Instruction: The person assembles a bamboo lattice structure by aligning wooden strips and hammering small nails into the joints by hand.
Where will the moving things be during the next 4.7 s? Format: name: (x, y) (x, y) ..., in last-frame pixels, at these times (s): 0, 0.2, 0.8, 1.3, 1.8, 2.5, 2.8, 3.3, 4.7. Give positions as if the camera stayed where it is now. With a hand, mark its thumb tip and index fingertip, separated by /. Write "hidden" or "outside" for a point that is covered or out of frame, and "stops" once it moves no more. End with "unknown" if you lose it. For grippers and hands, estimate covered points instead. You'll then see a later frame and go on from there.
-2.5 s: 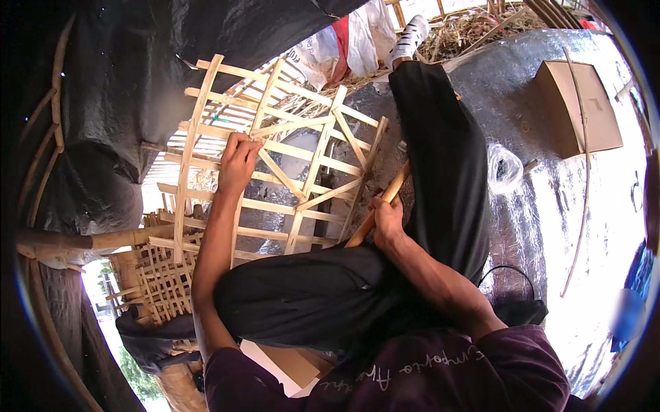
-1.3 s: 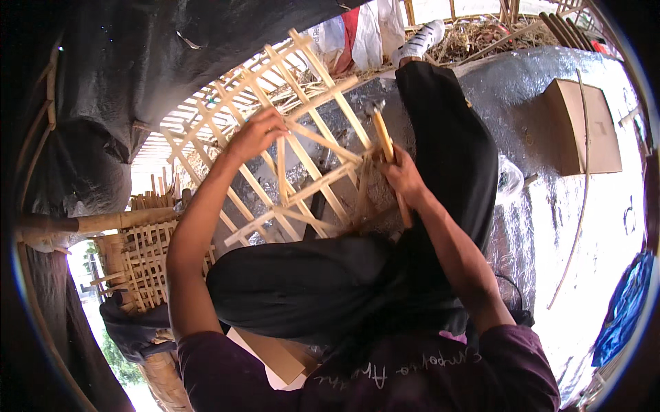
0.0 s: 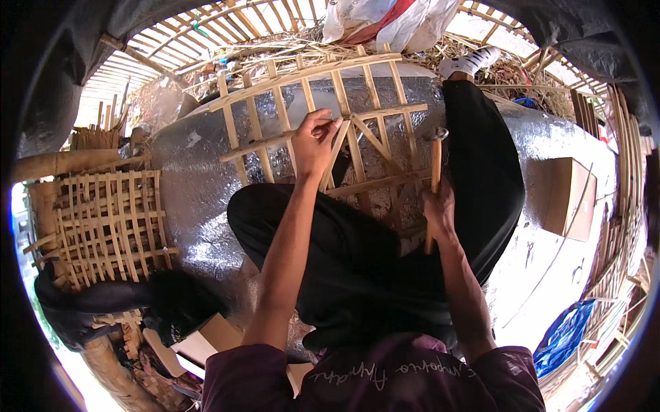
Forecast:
hammer with wooden handle: (435, 177) (441, 167) (408, 159) (401, 146) (393, 165) (393, 161) (388, 151) (388, 154) (394, 102)
left hand: (336, 120)/(331, 117) (342, 122)/(338, 119) (343, 128)/(341, 123) (343, 128)/(344, 122) (341, 137)/(342, 130) (341, 134)/(342, 128) (335, 137)/(342, 131) (337, 136)/(342, 128) (339, 132)/(339, 130)
right hand: (425, 186)/(426, 179) (428, 181)/(431, 175) (402, 179)/(406, 174) (415, 159)/(409, 138) (410, 162)/(403, 149) (409, 160)/(405, 149) (404, 154)/(401, 144) (403, 157)/(402, 147) (404, 117)/(408, 111)

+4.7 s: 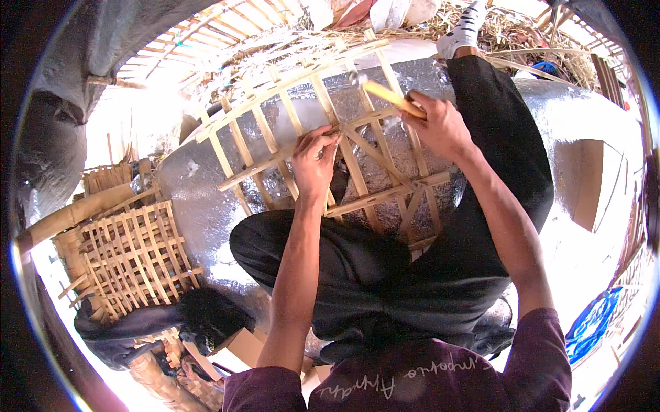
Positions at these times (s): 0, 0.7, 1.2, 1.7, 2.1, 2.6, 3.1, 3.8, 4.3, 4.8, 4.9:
hammer with wooden handle: (392, 98) (408, 148) (423, 159) (413, 152) (410, 153) (486, 139) (418, 130) (420, 136) (434, 138) (478, 116) (468, 111)
right hand: (406, 115)/(411, 106) (421, 165)/(421, 154) (429, 176)/(432, 173) (408, 148)/(411, 161) (405, 148)/(409, 162) (480, 142)/(481, 150) (417, 130)/(420, 134) (447, 153)/(437, 135) (456, 156)/(452, 142) (470, 141)/(475, 136) (465, 143)/(469, 140)

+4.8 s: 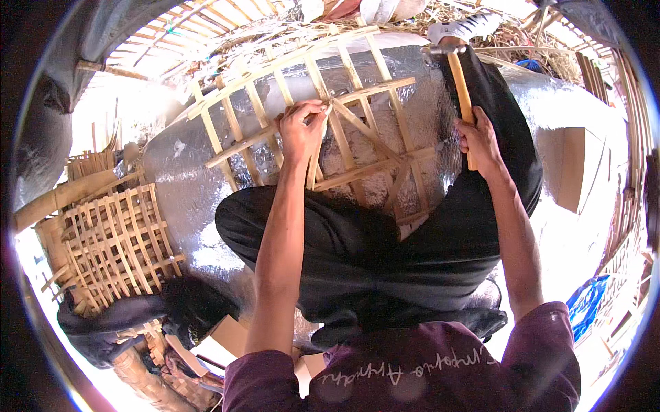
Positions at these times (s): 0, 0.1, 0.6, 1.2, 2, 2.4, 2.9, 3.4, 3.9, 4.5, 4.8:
hammer with wooden handle: (462, 99) (453, 92) (375, 123) (379, 120) (369, 145) (370, 152) (369, 143) (369, 148) (368, 139) (382, 127) (368, 138)
right hand: (455, 121)/(459, 118) (450, 121)/(454, 119) (402, 163)/(404, 140) (400, 156)/(404, 140) (405, 174)/(404, 151) (407, 169)/(405, 150) (400, 167)/(400, 150) (401, 165)/(400, 147) (399, 158)/(400, 144) (404, 157)/(407, 140) (401, 162)/(401, 141)

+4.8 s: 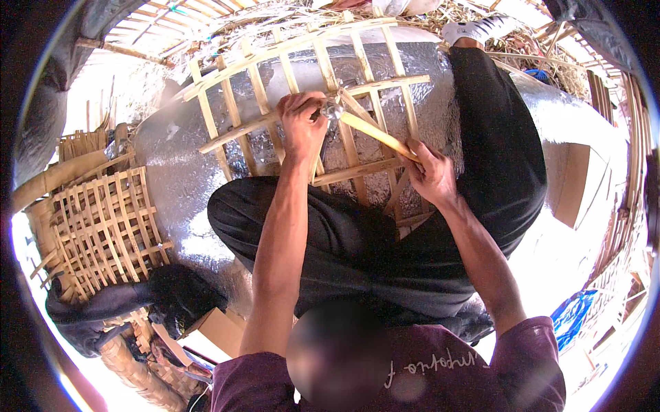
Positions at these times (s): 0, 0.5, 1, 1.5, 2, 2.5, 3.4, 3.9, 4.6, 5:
hammer with wooden handle: (375, 133) (376, 138) (370, 134) (371, 137) (374, 136) (390, 114) (370, 136) (369, 146) (369, 166) (374, 136)
left hand: (327, 108)/(325, 102) (329, 106)/(327, 99) (330, 105)/(327, 101) (329, 106)/(314, 84) (330, 107)/(312, 84) (336, 106)/(318, 86) (316, 112)/(306, 95) (308, 110)/(296, 97) stops
right hand: (407, 161)/(409, 140) (407, 162)/(407, 142) (405, 161)/(405, 143) (406, 161)/(405, 144) (407, 160)/(407, 144) (412, 152)/(416, 135) (412, 153)/(409, 136) (415, 150)/(408, 128) (410, 155)/(403, 135) (417, 150)/(410, 131)

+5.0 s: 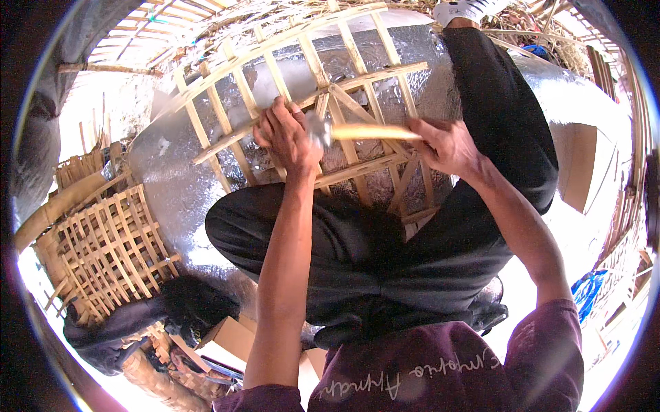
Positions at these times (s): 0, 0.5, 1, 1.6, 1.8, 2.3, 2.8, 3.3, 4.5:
bamboo lattice frame with diagonal braces: (316, 105) (317, 103) (317, 105) (316, 104) (317, 101) (315, 104) (315, 104) (315, 104) (298, 113)
hammer with wooden handle: (371, 132) (368, 120) (380, 165) (368, 149) (378, 115) (377, 142) (380, 134) (377, 107) (379, 120)
right hand: (418, 142)/(409, 124) (415, 135)/(404, 115) (420, 144)/(409, 123) (415, 145)/(405, 125) (420, 138)/(413, 119) (420, 141)/(410, 121) (421, 132)/(417, 115) (419, 123)/(413, 105) (424, 136)/(419, 111)

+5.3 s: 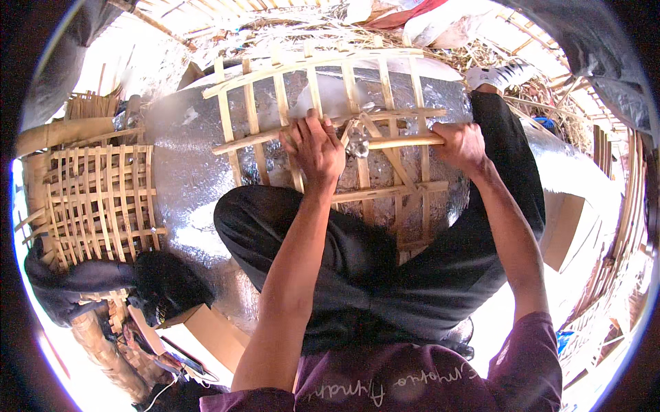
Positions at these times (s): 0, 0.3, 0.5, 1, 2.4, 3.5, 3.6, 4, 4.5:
hammer with wooden handle: (400, 141) (410, 144) (408, 141) (416, 133) (424, 145) (425, 152) (405, 121) (403, 121) (417, 116)
right hand: (439, 139)/(439, 133) (436, 117)/(436, 112) (431, 110)/(433, 106) (436, 102)/(434, 97) (439, 111)/(437, 102) (435, 114)/(432, 107) (439, 109)/(438, 104) (440, 113)/(441, 105) (459, 136)/(464, 130)

